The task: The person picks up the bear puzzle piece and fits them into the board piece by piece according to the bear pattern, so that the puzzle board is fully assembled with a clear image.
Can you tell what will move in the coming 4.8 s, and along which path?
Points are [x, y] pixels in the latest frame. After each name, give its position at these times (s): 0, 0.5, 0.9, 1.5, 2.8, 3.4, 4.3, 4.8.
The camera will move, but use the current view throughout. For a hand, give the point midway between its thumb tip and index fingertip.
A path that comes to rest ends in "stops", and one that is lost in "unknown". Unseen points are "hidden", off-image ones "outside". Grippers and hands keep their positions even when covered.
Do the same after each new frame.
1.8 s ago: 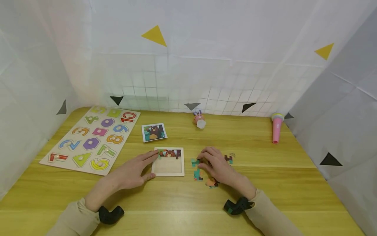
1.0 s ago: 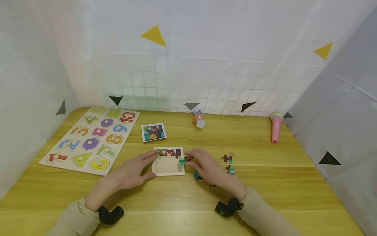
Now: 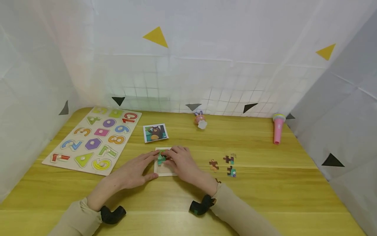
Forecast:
right hand: [166, 159] [167, 161] [166, 161] [166, 160] [166, 160] [178, 151] [177, 152] [183, 150]

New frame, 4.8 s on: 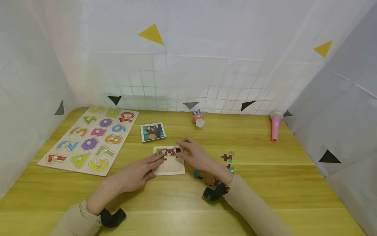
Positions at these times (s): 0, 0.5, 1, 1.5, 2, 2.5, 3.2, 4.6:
brown and orange jigsaw piece: [212, 163] [212, 163] [212, 163] [212, 163] [211, 162] [211, 163] [210, 163] [169, 158]
right hand: [181, 149] [210, 153] [216, 157] [216, 162] [216, 165] [216, 165] [215, 165] [175, 158]

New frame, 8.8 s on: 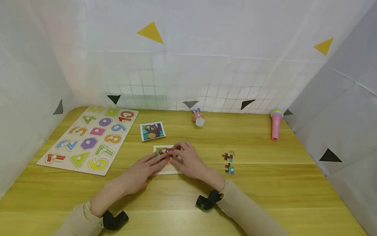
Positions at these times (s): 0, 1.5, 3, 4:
right hand: [172, 157] [215, 152] [235, 158] [235, 158]

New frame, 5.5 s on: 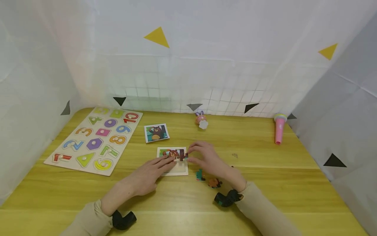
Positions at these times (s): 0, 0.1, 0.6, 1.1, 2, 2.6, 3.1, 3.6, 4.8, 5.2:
left hand: [170, 171] [170, 171] [170, 171] [170, 169] [174, 167] [175, 167] [177, 168] [177, 168] [179, 167] [180, 166]
right hand: [191, 157] [189, 157] [187, 160] [186, 161] [187, 160] [186, 162] [186, 162] [186, 162] [205, 172] [206, 178]

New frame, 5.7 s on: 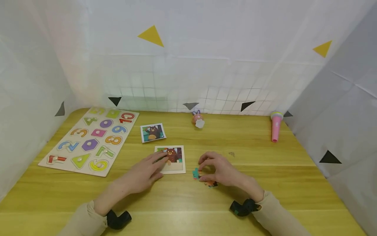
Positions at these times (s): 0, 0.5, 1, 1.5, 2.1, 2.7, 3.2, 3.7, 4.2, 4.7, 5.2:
turquoise jigsaw corner piece: [196, 174] [197, 174] [191, 170] [165, 166] [160, 166] [160, 166] [159, 166] [159, 167] [161, 167] stops
left hand: [170, 166] [161, 168] [162, 167] [162, 166] [162, 165] [162, 166] [162, 168] [162, 170] [163, 173] stops
right hand: [203, 177] [203, 176] [197, 173] [171, 168] [165, 169] [166, 169] [166, 168] [167, 169] [171, 164] stops

